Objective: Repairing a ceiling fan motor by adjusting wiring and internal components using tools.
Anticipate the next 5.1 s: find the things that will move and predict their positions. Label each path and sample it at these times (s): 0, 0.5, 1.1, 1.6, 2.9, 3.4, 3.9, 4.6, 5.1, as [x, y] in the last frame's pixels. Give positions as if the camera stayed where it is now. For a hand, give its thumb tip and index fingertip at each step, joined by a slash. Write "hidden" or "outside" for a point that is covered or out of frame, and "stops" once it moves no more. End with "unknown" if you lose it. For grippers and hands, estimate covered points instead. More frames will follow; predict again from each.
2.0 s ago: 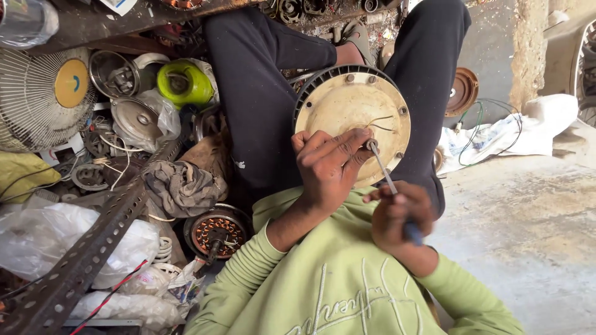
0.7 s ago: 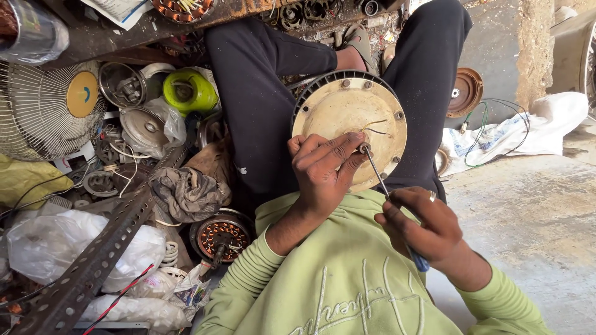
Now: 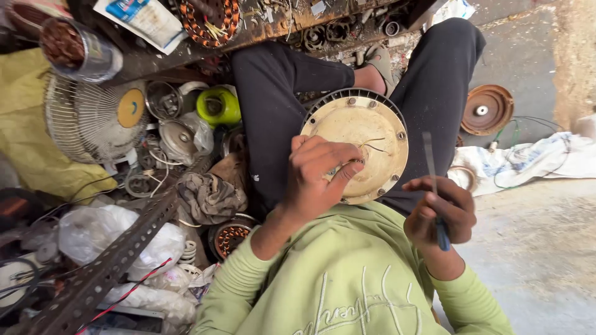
cream ceiling fan motor with lead wires: [355, 146] [373, 147] [370, 150] [357, 143] [358, 130] [368, 134] [360, 141] [358, 139] [355, 143]
blue-handled screwdriver: [435, 193] [444, 192] [450, 160] [410, 140] hidden hidden hidden hidden hidden
left hand: [361, 165]/[357, 157] [359, 151]/[359, 147] [349, 168]/[350, 168] [347, 174]/[344, 175] [362, 166]/[370, 137] [362, 170]/[371, 156] [361, 208]/[357, 192] stops
right hand: [425, 210]/[433, 194] [441, 202]/[440, 188] [438, 168]/[428, 154] [384, 151]/[391, 156] [426, 61]/[419, 56] [371, 169]/[370, 164] [375, 170]/[369, 158] [379, 169]/[363, 159] [382, 185]/[353, 164]

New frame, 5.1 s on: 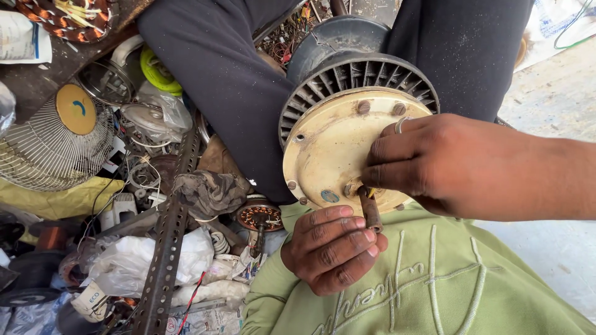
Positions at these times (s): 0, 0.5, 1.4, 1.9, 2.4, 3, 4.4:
cream ceiling fan motor with lead wires: [359, 138] [363, 142] [363, 146] [361, 147] [369, 149] [366, 163] [365, 164]
left hand: [387, 238]/[374, 248] [388, 239]/[373, 249] [392, 244]/[382, 256] [395, 243]/[386, 251] [393, 239]/[385, 251] [394, 240]/[380, 254] [397, 239]/[367, 226]
right hand: [412, 201]/[362, 178] [395, 202]/[386, 186] [398, 200]/[367, 191] [399, 200]/[362, 191] [417, 205]/[371, 184] [428, 201]/[363, 179] [408, 199]/[396, 187]

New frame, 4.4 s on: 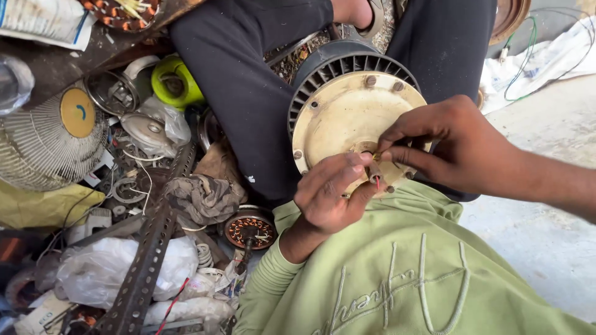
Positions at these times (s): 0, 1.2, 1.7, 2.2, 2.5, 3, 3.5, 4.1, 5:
left hand: [383, 190]/[360, 170] [378, 181]/[361, 166] [378, 183]/[362, 166] [375, 182]/[356, 167] [378, 183]/[361, 168] [368, 187]/[365, 182] [364, 183]/[364, 181] [375, 183]/[365, 181] [373, 188]/[364, 182]
right hand: [390, 157]/[381, 148] [380, 166]/[362, 153] [389, 168]/[367, 152] [381, 156]/[373, 147] [383, 165]/[365, 154] [382, 160]/[379, 153] [392, 165]/[388, 158] [384, 170]/[371, 157] [385, 168]/[368, 156]

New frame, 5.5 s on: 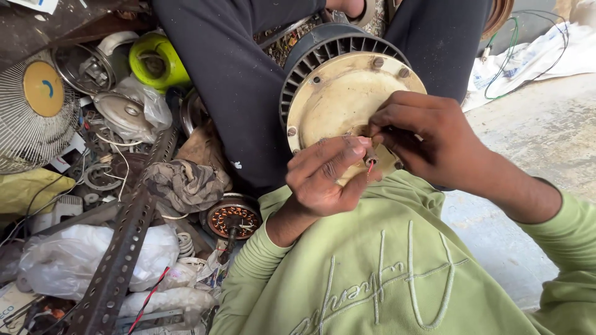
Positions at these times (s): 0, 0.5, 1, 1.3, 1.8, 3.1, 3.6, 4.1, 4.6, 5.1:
cream ceiling fan motor with lead wires: [354, 107] [363, 109] [367, 92] [366, 89] [373, 106] [374, 98] [378, 114] [379, 109] [363, 102] [347, 111]
left hand: [373, 162]/[365, 146] [372, 152]/[354, 138] [370, 147]/[357, 124] [374, 153]/[362, 131] [366, 151]/[367, 144] [372, 164]/[372, 158] [371, 169]/[367, 162] [368, 170]/[364, 160] [373, 173]/[364, 163] [371, 163]/[364, 152]
right hand: [383, 138]/[375, 127] [388, 140]/[386, 129] [392, 144]/[374, 120] [394, 147]/[377, 125] [395, 160]/[370, 137] [394, 142]/[386, 130] [394, 152]/[393, 136] [389, 153]/[386, 142] [377, 162]/[378, 137] [366, 146]/[376, 127]

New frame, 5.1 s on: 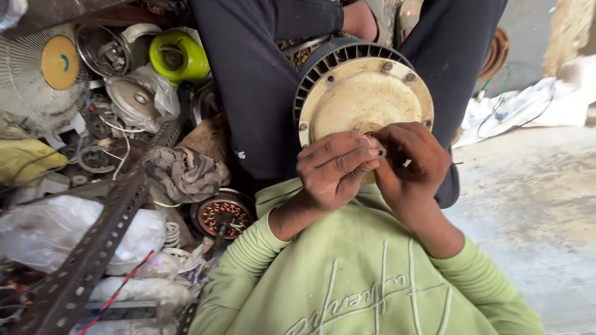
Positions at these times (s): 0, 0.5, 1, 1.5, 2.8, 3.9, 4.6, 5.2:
cream ceiling fan motor with lead wires: [364, 114] [359, 114] [361, 116] [375, 114] [371, 119] [369, 122] [363, 127] [363, 124]
left hand: [380, 160]/[376, 149] [381, 160]/[364, 138] [379, 156]/[368, 135] [388, 157]/[377, 134] [383, 147]/[380, 130] [383, 145]/[373, 133] [375, 150]/[366, 138] [391, 159]/[374, 154]
right hand: [374, 148]/[386, 132] [376, 150]/[380, 132] [376, 148]/[386, 133] [397, 139]/[393, 132] [393, 146]/[401, 125] [407, 125]/[401, 121] [404, 136]/[408, 135] [408, 128]/[404, 124]

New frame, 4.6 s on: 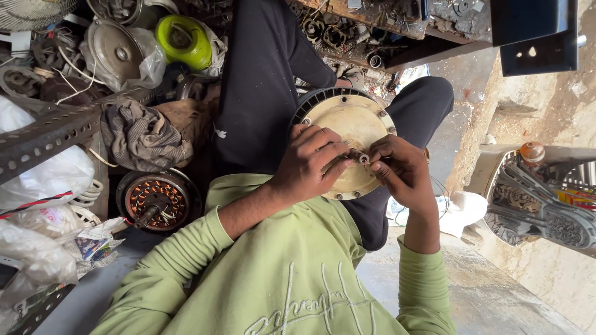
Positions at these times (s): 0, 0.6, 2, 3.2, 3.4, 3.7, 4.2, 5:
cream ceiling fan motor with lead wires: [345, 143] [348, 138] [374, 135] [370, 114] [368, 113] [367, 115] [366, 110] [367, 115]
left hand: [349, 163]/[345, 151] [361, 172]/[350, 164] [374, 180]/[377, 190] [362, 159]/[375, 138] [359, 161]/[370, 138] [357, 155]/[372, 135] [355, 155]/[366, 144] [354, 159]/[366, 145]
right hand: [371, 162]/[374, 163] [377, 157]/[377, 150] [382, 165]/[381, 162] [389, 137]/[385, 132] [389, 137]/[381, 128] [383, 143]/[378, 139] [379, 125]/[377, 125] [385, 142]/[385, 136]

